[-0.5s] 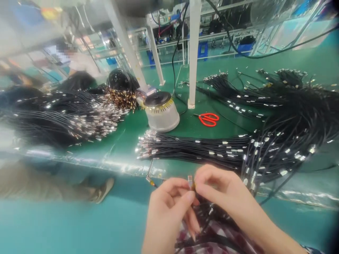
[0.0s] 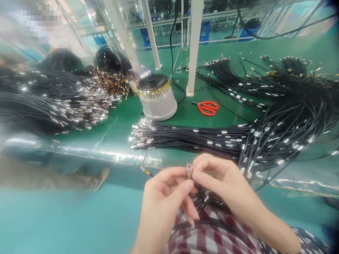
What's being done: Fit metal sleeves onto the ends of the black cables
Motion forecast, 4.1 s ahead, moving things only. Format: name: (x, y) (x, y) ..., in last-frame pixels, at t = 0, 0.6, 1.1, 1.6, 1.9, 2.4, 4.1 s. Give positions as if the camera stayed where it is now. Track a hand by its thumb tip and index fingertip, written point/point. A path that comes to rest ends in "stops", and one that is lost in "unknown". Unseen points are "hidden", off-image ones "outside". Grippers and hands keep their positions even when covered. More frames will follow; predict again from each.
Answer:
left hand: (193, 179)/(192, 174) (195, 177)/(192, 172) (191, 175)/(188, 174) (189, 175)/(186, 176) (192, 181)/(184, 187) (196, 181)/(189, 185) (155, 190)/(158, 191)
right hand: (193, 174)/(198, 181) (192, 170)/(198, 178) (190, 170)/(197, 178) (193, 170)/(196, 182) (191, 174)/(196, 187) (190, 172)/(196, 182) (190, 133)/(188, 133)

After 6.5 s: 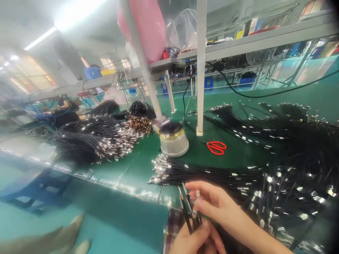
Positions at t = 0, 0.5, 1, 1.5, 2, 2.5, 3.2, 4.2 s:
small bunch of black cables: (191, 215) (193, 211) (191, 214) (196, 219) (196, 219) (201, 222) (197, 221) (192, 220)
right hand: (193, 205)/(185, 189) (187, 223)/(184, 214) (208, 190)/(204, 196) (191, 208)/(191, 208) (197, 204)/(194, 205) (195, 217)/(190, 202) (202, 213)/(202, 208) (213, 199)/(217, 205)

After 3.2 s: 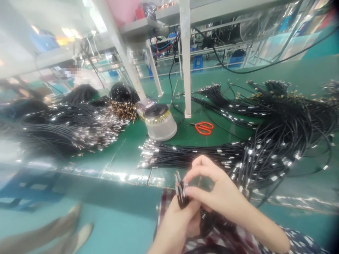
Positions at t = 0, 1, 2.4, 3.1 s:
small bunch of black cables: (182, 198) (175, 198) (172, 198) (164, 195)
left hand: (199, 194)/(200, 199) (194, 207)/(197, 196) (179, 182)/(190, 193) (186, 192)/(187, 201)
right hand: (186, 191)/(186, 186) (196, 176)/(200, 181) (186, 169)/(189, 175) (177, 181)/(179, 185)

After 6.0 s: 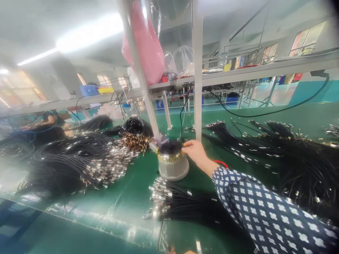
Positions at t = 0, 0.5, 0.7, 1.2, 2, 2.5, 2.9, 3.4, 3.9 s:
small yellow tape strip: hidden (221, 238) outside outside outside outside outside outside outside
right hand: (181, 146)/(183, 146) (221, 238)/(225, 247) outside outside outside outside outside outside outside

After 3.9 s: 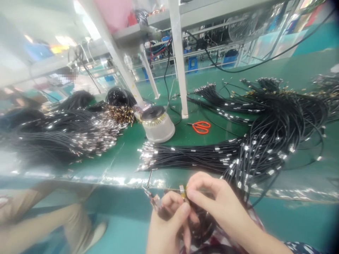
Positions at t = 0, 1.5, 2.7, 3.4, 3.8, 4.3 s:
left hand: (188, 202)/(184, 210) (189, 198)/(185, 210) (190, 200)/(186, 212) (183, 196)/(186, 212) (186, 201)/(186, 211) (184, 201)/(187, 211)

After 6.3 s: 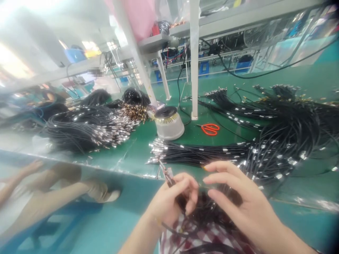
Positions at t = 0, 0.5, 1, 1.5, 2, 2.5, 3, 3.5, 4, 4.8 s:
small bunch of black cables: (175, 189) (182, 207) outside (187, 211) (184, 195) (185, 195) (180, 196) stops
small yellow tape strip: (158, 222) (164, 181) hidden hidden hidden hidden hidden hidden hidden hidden
small yellow tape strip: (204, 168) hidden hidden hidden (202, 169) (200, 172) (198, 178) (195, 183) (207, 183) (202, 191)
left hand: (189, 177)/(194, 188) (173, 180)/(181, 192) (194, 231)/outside (211, 205)/(215, 220) (199, 187)/(205, 200) (209, 197)/(204, 202) (202, 193)/(203, 201) (201, 195)/(202, 202) (201, 192)/(199, 202) (201, 194)/(201, 205)
right hand: (211, 195)/(205, 190) (209, 211)/(207, 213) (205, 182)/(199, 180) (211, 188)/(205, 186) (206, 177)/(212, 186) (207, 184)/(214, 189) (202, 187)/(205, 194) (200, 186)/(205, 196) (209, 184)/(213, 182) (204, 191)/(209, 185)

